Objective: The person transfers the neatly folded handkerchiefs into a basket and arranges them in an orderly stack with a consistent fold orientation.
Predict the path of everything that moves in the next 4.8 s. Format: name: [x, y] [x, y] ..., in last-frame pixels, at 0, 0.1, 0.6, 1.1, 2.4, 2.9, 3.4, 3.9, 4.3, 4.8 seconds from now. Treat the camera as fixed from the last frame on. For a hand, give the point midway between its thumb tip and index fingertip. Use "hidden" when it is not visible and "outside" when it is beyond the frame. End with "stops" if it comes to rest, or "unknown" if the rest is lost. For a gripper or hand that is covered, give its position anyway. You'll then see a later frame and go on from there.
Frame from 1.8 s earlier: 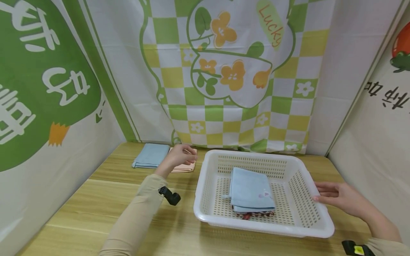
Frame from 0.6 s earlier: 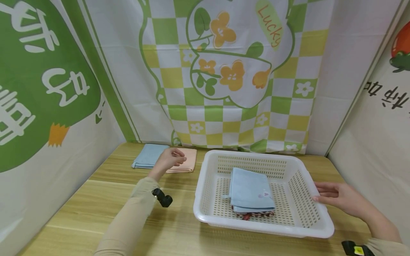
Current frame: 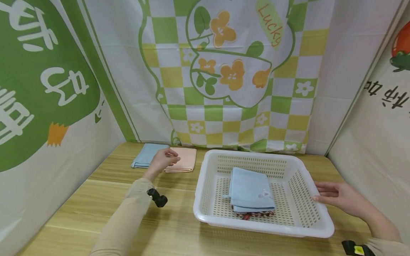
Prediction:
left hand: [174, 155] [173, 155] [168, 155] [163, 154] [147, 155] [142, 155] [138, 156] [135, 156] stops

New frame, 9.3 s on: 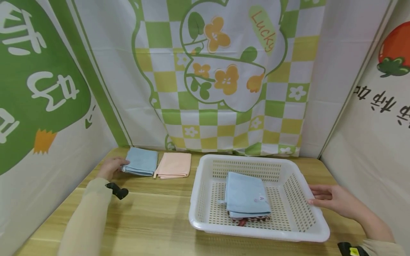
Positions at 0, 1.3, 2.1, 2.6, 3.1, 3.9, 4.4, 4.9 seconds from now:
folded light blue handkerchief: [141, 161] [139, 161] [135, 163] [136, 163] [136, 165] [137, 169] [139, 171] [145, 169]

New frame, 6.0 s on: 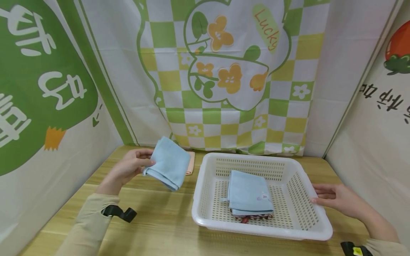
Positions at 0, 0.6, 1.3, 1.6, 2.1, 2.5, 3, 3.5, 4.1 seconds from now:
folded light blue handkerchief: [169, 163] [177, 162] [187, 161] [191, 161] [199, 160] [206, 160] [212, 161] [220, 162] [227, 163]
left hand: [153, 157] [162, 156] [171, 156] [175, 156] [183, 154] [190, 155] [197, 155] [205, 156] [213, 157]

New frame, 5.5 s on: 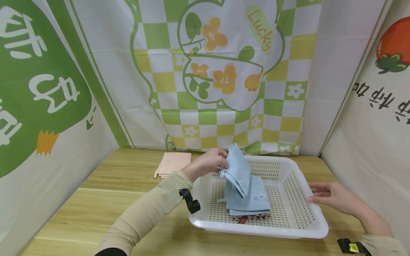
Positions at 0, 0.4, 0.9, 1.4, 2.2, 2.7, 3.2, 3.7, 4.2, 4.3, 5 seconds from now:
folded light blue handkerchief: [237, 170] [243, 171] [248, 173] [254, 173] [256, 182] [256, 184] [257, 182] [260, 179] [257, 183] [256, 184] [253, 185]
left hand: [224, 163] [230, 164] [234, 165] [237, 164] [238, 172] [239, 172] [241, 172] [243, 172] [238, 176] [238, 177] [234, 179]

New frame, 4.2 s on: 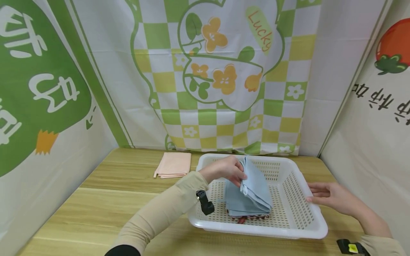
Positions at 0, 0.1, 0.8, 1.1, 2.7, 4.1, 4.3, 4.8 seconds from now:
folded light blue handkerchief: [256, 183] [256, 184] [253, 186] [252, 187] [250, 188] [246, 189] stops
left hand: [238, 177] [237, 177] [234, 179] [232, 181] [228, 181] [217, 164] [214, 163] [207, 160]

